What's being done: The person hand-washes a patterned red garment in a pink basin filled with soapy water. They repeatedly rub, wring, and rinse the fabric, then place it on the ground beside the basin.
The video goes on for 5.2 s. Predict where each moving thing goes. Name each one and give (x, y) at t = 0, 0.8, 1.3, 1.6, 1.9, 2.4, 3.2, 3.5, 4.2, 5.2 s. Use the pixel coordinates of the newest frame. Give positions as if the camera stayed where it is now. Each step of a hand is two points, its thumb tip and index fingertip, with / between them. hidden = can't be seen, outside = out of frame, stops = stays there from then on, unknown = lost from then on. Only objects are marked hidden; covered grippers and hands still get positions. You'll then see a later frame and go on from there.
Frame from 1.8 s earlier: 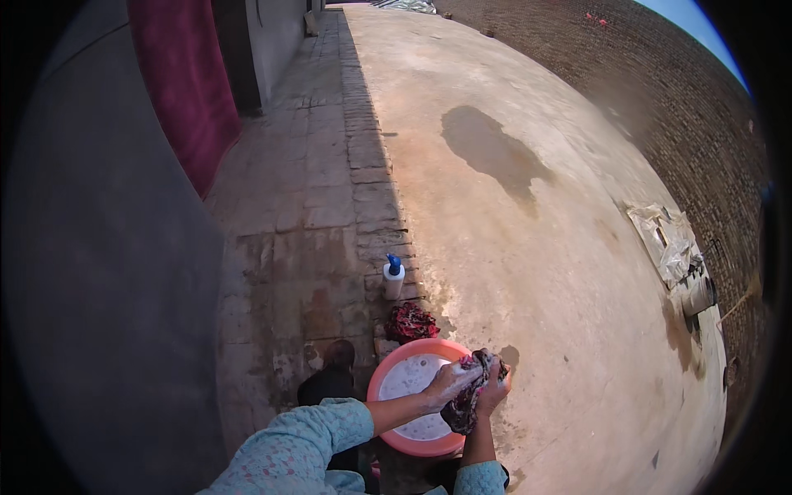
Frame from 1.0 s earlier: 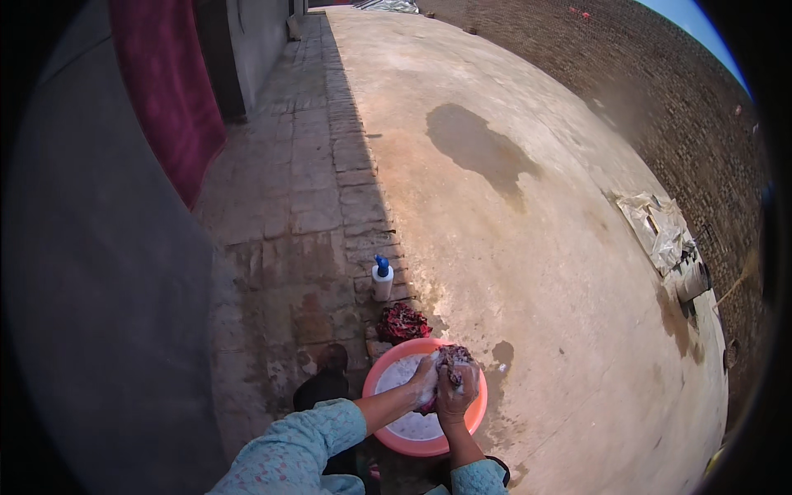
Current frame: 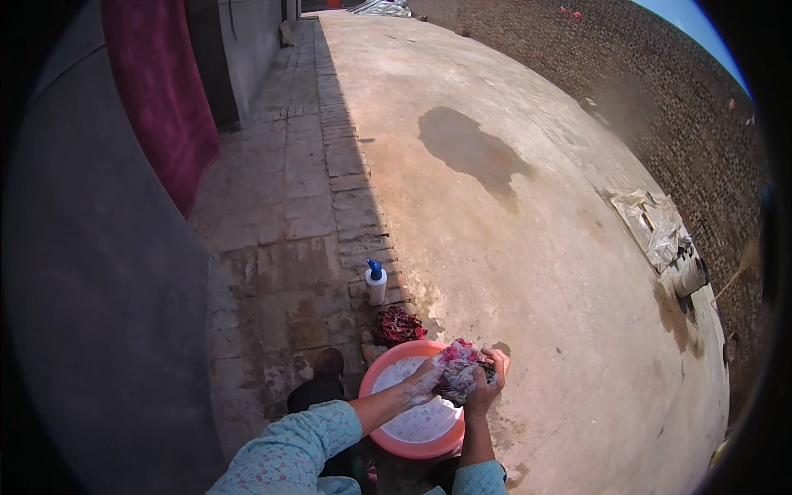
pink and dark floral garment: (462, 372) (438, 365) (437, 369) (445, 369) (456, 387) (446, 378) (477, 373) (432, 367) (451, 385) (457, 390)
left hand: (455, 358)/(466, 361) (430, 359)/(446, 358) (441, 361)/(449, 356) (445, 361)/(455, 356) (457, 372)/(466, 366) (448, 350)/(455, 345) (442, 351)/(459, 352) (436, 351)/(454, 352) (449, 364)/(458, 360) (457, 366)/(465, 365)
right hand: (479, 366)/(485, 354) (431, 379)/(439, 376) (434, 369)/(447, 369) (444, 372)/(453, 370) (476, 358)/(481, 361) (470, 362)/(476, 357) (504, 368)/(509, 351) (419, 394)/(435, 374) (453, 372)/(468, 363) (471, 370)/(477, 363)

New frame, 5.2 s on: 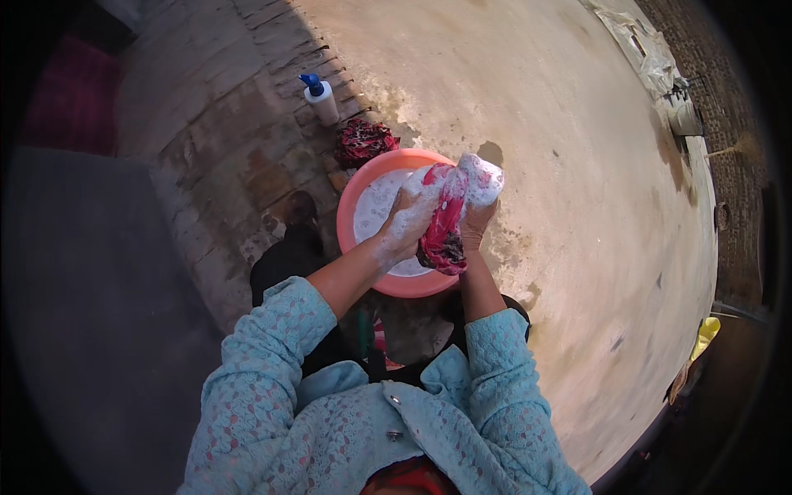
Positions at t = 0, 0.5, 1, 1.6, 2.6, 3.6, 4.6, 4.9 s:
pink and dark floral garment: (450, 214) (445, 213) (436, 179) (424, 170) (449, 188) (425, 180) (460, 202) (469, 188)
left hand: (444, 181)/(454, 178) (439, 178)/(449, 178) (419, 163)/(419, 130) (404, 171)/(418, 122) (420, 159)/(418, 133) (431, 198)/(434, 172) (425, 175)/(439, 182) (414, 156)/(462, 169)
right hand: (463, 184)/(469, 174) (475, 165)/(473, 161) (490, 170)/(484, 150) (465, 176)/(457, 163) (498, 172)/(478, 157) (415, 207)/(420, 172) (510, 181)/(481, 163) (518, 174)/(498, 150)

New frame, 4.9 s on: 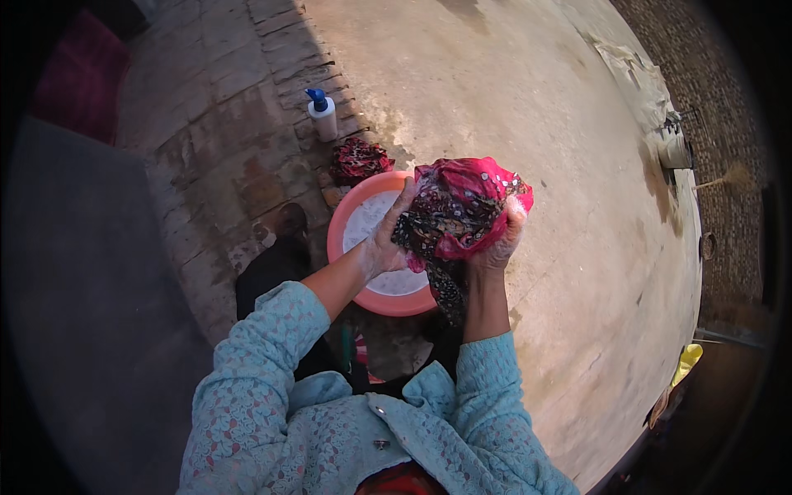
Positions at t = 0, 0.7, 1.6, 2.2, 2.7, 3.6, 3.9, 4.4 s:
pink and dark floral garment: (460, 213) (408, 200) (415, 212) (417, 223) (427, 235) (412, 218) (430, 212) (452, 208)
left hand: (412, 179)/(455, 194) (391, 179)/(427, 189) (414, 194)/(431, 197) (417, 200)/(432, 198) (417, 201)/(434, 199) (420, 190)/(430, 185) (407, 151)/(423, 156) (414, 167)/(426, 165)
right hand: (508, 203)/(491, 179) (389, 234)/(404, 207) (401, 228)/(414, 222) (408, 224)/(434, 199) (432, 216)/(440, 202) (418, 214)/(422, 201) (482, 196)/(452, 179) (504, 208)/(494, 179)

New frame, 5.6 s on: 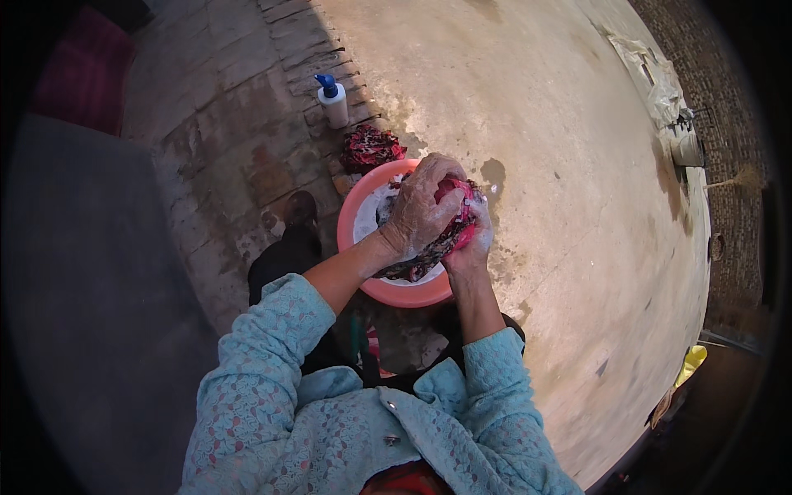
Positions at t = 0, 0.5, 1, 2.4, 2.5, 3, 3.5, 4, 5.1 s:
pink and dark floral garment: (445, 231) (455, 198) (462, 201) (448, 223) (438, 221) (435, 225) (439, 215) (475, 207) (451, 222)
left hand: (459, 196)/(454, 179) (410, 142)/(457, 157) (445, 185)/(457, 172) (436, 197)/(447, 192) (438, 198)/(449, 190) (443, 205)/(450, 194) (436, 159)/(457, 171) (448, 179)/(468, 193) (448, 194)/(450, 186)
right hand: (477, 201)/(464, 180) (485, 205)/(481, 182) (465, 196)/(476, 178) (446, 189)/(447, 184) (452, 184)/(448, 181) (461, 194)/(446, 185) (468, 182)/(467, 170) (530, 198)/(516, 176) (467, 190)/(462, 179)

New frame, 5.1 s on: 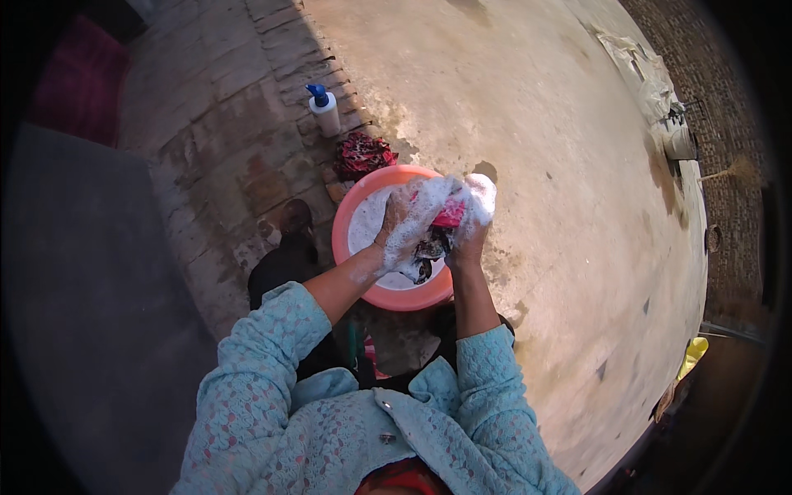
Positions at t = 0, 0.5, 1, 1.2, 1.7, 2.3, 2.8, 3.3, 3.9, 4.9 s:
pink and dark floral garment: (443, 225) (433, 223) (429, 218) (424, 205) (447, 193) (382, 162) (306, 170) stops
red, black and beige patterned garment: (365, 156) (365, 156) (365, 156) (365, 156) (365, 156) (365, 156) (365, 156) (370, 157) (443, 132) (408, 218)
left hand: (439, 198)/(441, 190) (429, 197)/(437, 193) (427, 178)/(440, 176) (418, 172)/(425, 168) (429, 167)/(447, 166) (372, 140)/(382, 129) (314, 165)/(308, 154) (357, 175)/(358, 155) (411, 147)/(413, 109) (411, 192)/(424, 191)
right hand: (457, 194)/(452, 183) (443, 206)/(444, 197) (476, 180)/(456, 173) (475, 178)/(445, 169) (469, 198)/(468, 172) (473, 200)/(469, 174) (471, 228)/(467, 220) (462, 240)/(458, 235) (504, 204)/(474, 183) (391, 235)/(403, 213)

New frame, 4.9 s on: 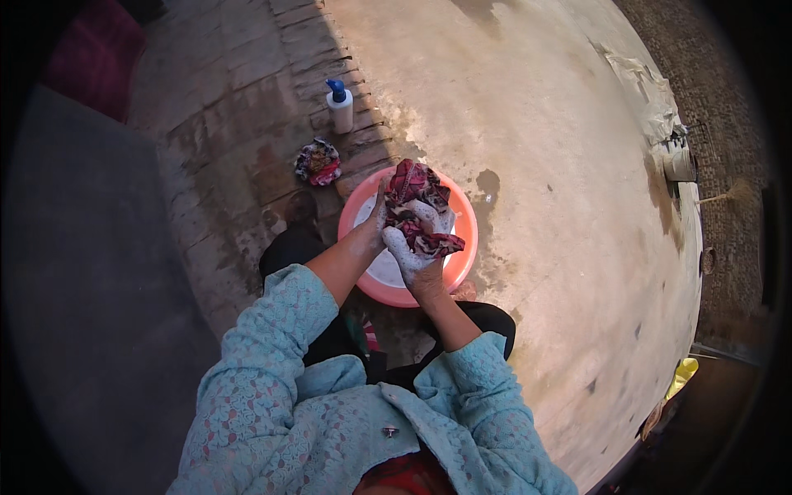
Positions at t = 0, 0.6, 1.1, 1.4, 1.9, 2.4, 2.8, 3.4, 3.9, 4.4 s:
red, black and beige patterned garment: (421, 208) (415, 201) (417, 202) (432, 211) (421, 208) (433, 228) (417, 224) (435, 216) (365, 239) (416, 210)
left hand: (423, 187)/(436, 187) (412, 172)/(425, 173) (422, 188)/(433, 195) (440, 178)/(434, 183) (416, 209)/(414, 190) (457, 243)/(470, 233) (405, 170)/(402, 158) (433, 195)/(437, 164) (403, 174)/(394, 156) (420, 172)/(418, 162)
right hand: (402, 224)/(415, 204) (393, 211)/(405, 203) (412, 204)/(425, 200) (446, 189)/(429, 181) (406, 239)/(414, 213) (462, 220)/(447, 209) (386, 236)/(401, 219) (437, 193)/(436, 191) (359, 265)/(347, 241) (420, 197)/(424, 184)

